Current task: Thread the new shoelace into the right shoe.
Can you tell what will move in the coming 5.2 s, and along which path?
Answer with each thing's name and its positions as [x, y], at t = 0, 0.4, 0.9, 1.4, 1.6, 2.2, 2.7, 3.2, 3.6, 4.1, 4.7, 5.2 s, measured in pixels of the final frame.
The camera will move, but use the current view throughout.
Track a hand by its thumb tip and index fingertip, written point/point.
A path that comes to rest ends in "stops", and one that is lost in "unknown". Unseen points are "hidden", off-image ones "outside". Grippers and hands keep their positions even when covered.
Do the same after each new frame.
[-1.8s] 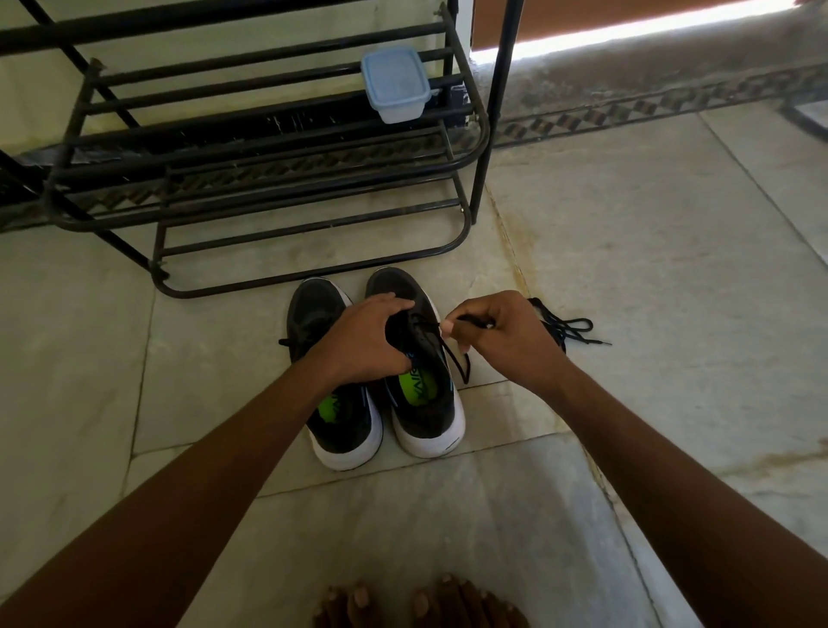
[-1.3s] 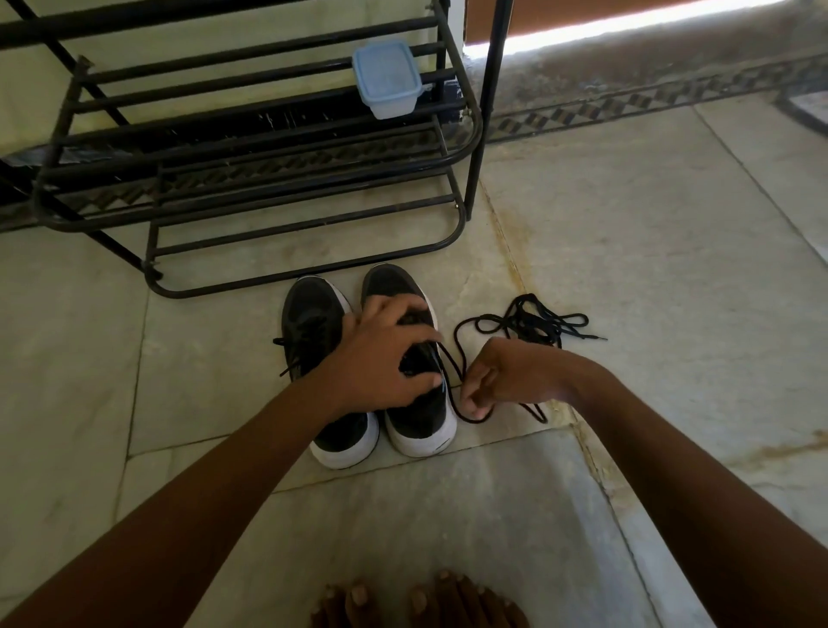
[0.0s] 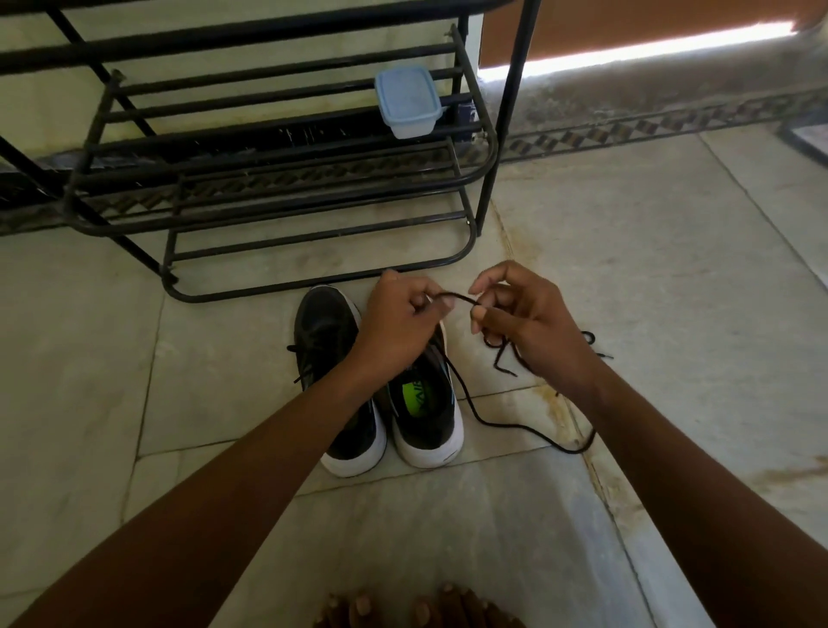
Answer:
black shoelace: [468, 375] [458, 348] [451, 366] [419, 336] [414, 333] [401, 338] [399, 337] [404, 333] [400, 331] [368, 325] [379, 342] [393, 373]
left hand: [452, 296]/[453, 305] [402, 266]/[411, 264] [412, 357]/[401, 333] [383, 352]/[388, 345] [383, 352]/[387, 347] [384, 353]/[389, 343] [377, 342]/[388, 341] [382, 340]/[389, 339] [343, 293]/[350, 292] [319, 258]/[338, 282] [371, 319]/[375, 322] [404, 398]/[414, 375]
right hand: [477, 308]/[476, 297] [483, 361]/[478, 379] [446, 320]/[434, 324] [408, 338]/[405, 340] [406, 340]/[405, 340] [401, 339]/[402, 339] [405, 337]/[398, 339] [405, 349]/[401, 340] [415, 358]/[419, 344] [420, 354]/[424, 349] [421, 358]/[424, 348] [418, 372]/[402, 335]

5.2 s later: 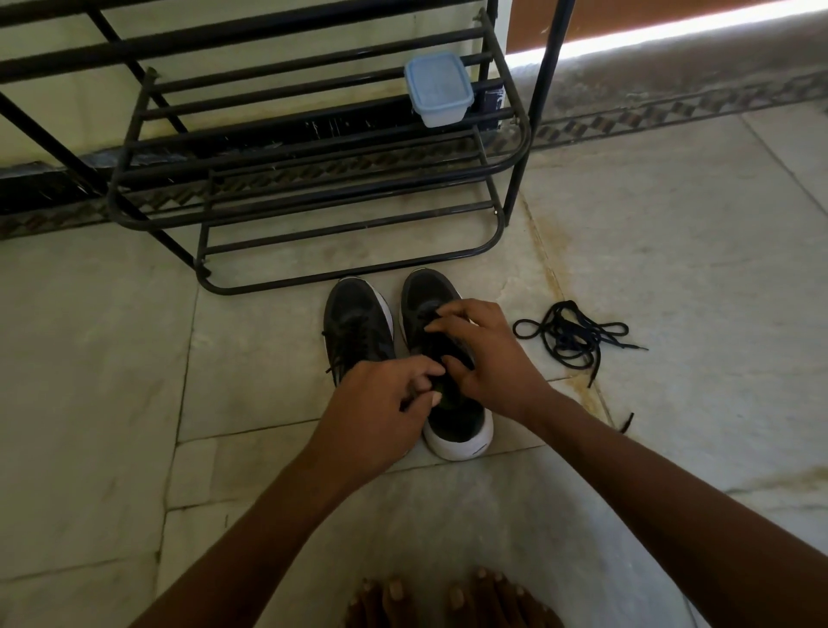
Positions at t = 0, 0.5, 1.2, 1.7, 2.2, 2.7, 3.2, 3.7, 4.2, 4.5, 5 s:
black shoelace: [427, 363] [465, 349] [495, 366] [479, 328] [473, 338] [481, 329] [450, 322] [453, 329] [446, 329] [427, 338] [422, 340]
left hand: [438, 388]/[447, 365] [441, 444]/[446, 387] [450, 398]/[444, 383] [486, 340]/[493, 303] [446, 280]/[450, 277] [440, 352]/[430, 340] [413, 351]/[414, 342] [413, 347]/[416, 339] [410, 348]/[415, 339] [412, 348]/[416, 337] [403, 344]/[416, 337]
right hand: [449, 363]/[433, 326] [481, 350]/[470, 323] [477, 347]/[476, 345] [494, 332]/[494, 324] [499, 391]/[493, 401] [493, 317]/[482, 326] [451, 333]/[455, 313] [462, 324]/[459, 330] [453, 329]/[449, 326] [429, 338]/[429, 336] [436, 339]/[433, 335]

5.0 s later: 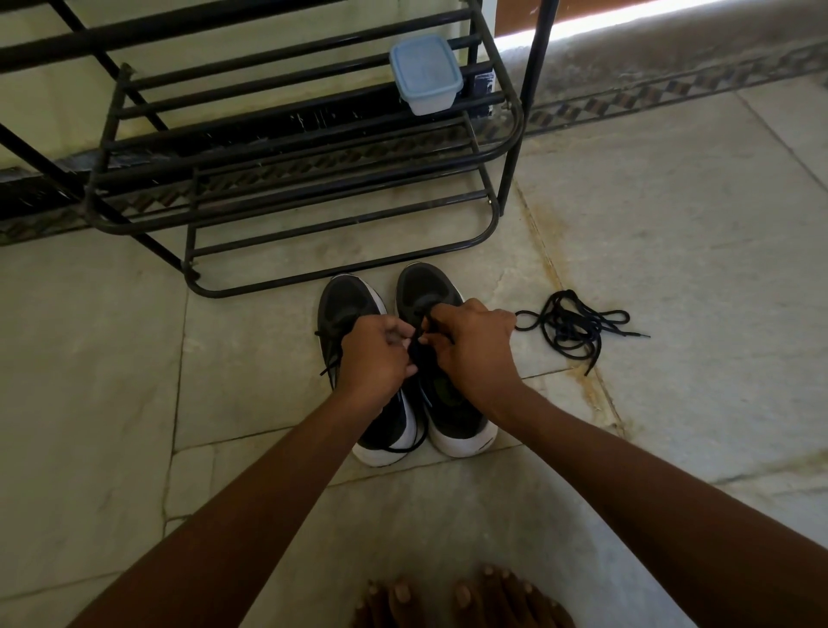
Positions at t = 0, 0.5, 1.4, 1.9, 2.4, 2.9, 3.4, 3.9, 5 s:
black shoelace: [419, 337] [422, 335] [394, 326] [412, 387] [417, 370] [423, 361] [423, 302] [421, 307] [438, 311]
left hand: [400, 342]/[413, 333] [396, 341]/[409, 340] [341, 267]/[355, 295] [421, 409]/[426, 416] [388, 337]/[406, 330] [410, 342]/[417, 323] [421, 252]/[427, 251] [409, 267]/[419, 261] [419, 312]/[420, 318]
right hand: [434, 335]/[431, 331] [438, 350]/[438, 327] [461, 355]/[464, 340] [460, 353]/[469, 343] [459, 353]/[470, 341] [462, 354]/[472, 346] [454, 353]/[467, 343] [454, 295]/[465, 265] [445, 357]/[463, 334]

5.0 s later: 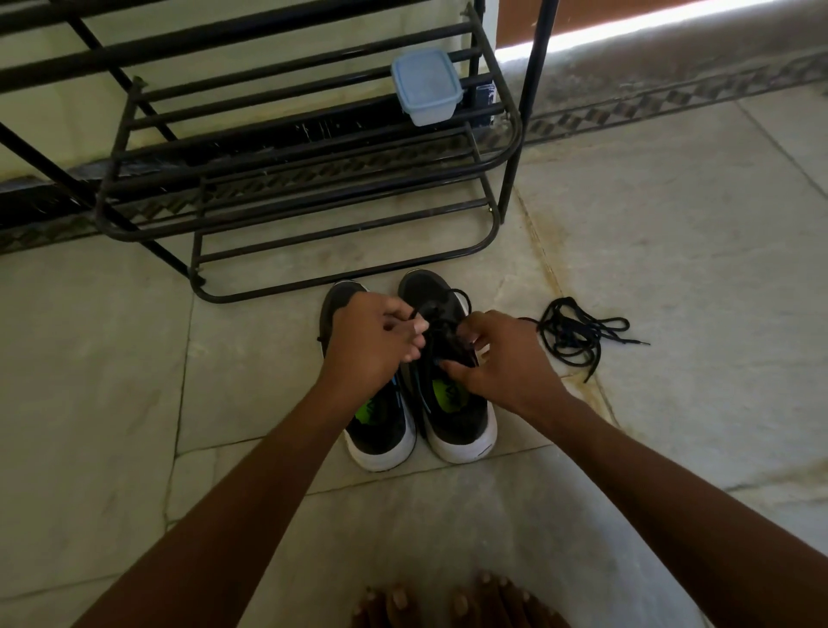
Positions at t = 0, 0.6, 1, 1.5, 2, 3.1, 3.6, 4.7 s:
black shoelace: [437, 317] [454, 326] [454, 329] [455, 327] [458, 328] [456, 325] [455, 327] [481, 336]
left hand: [418, 318]/[420, 324] [442, 326]/[435, 329] [442, 326]/[447, 325] [447, 328]/[447, 329] [448, 325]/[447, 343] [447, 325]/[452, 328] [449, 324]/[450, 333] [444, 346]/[433, 324]
right hand: [444, 363]/[462, 340] [463, 341]/[462, 333] [467, 341]/[462, 337] [463, 342]/[460, 336] [464, 344]/[457, 335] [470, 341]/[457, 340] [466, 340]/[458, 339] [510, 287]/[504, 296]

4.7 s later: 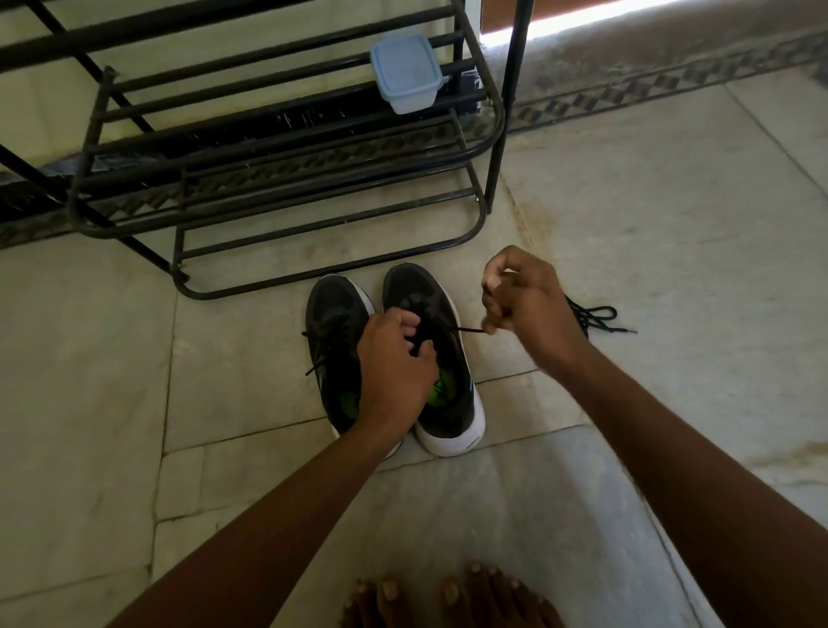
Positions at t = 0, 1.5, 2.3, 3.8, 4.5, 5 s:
black shoelace: [466, 329] [461, 351] [407, 329] [423, 332] [438, 327] [439, 332]
left hand: [430, 339]/[419, 318] [434, 351]/[414, 309] [399, 329]/[397, 316] [411, 321]/[412, 322] [435, 323]/[430, 321] [439, 328]/[433, 327]
right hand: [494, 279]/[489, 287] [477, 350]/[470, 349] [452, 343]/[453, 338] [446, 348]/[451, 334] [460, 341]/[456, 348] [458, 343]/[455, 346]

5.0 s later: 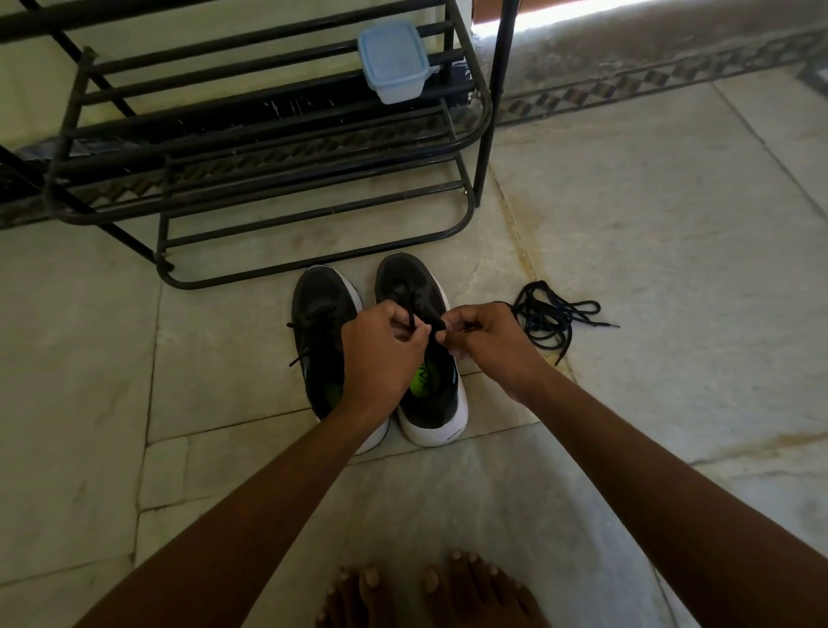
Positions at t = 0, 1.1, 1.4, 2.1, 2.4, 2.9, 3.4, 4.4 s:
black shoelace: [424, 324] [421, 320] [423, 323] [459, 329] [471, 317] [457, 341] [447, 332] [457, 297]
left hand: [424, 320]/[418, 319] [424, 320]/[424, 314] [426, 324]/[421, 316] [416, 336]/[401, 321] [414, 337]/[402, 325] [416, 347]/[411, 322] [412, 349]/[405, 329] [416, 290]/[399, 264]
right hand: [443, 335]/[439, 338] [438, 335]/[436, 331] [443, 324]/[436, 330] [472, 323]/[476, 313] [527, 270]/[511, 291] [471, 355]/[469, 365] [455, 338]/[445, 324] [474, 333]/[482, 353]

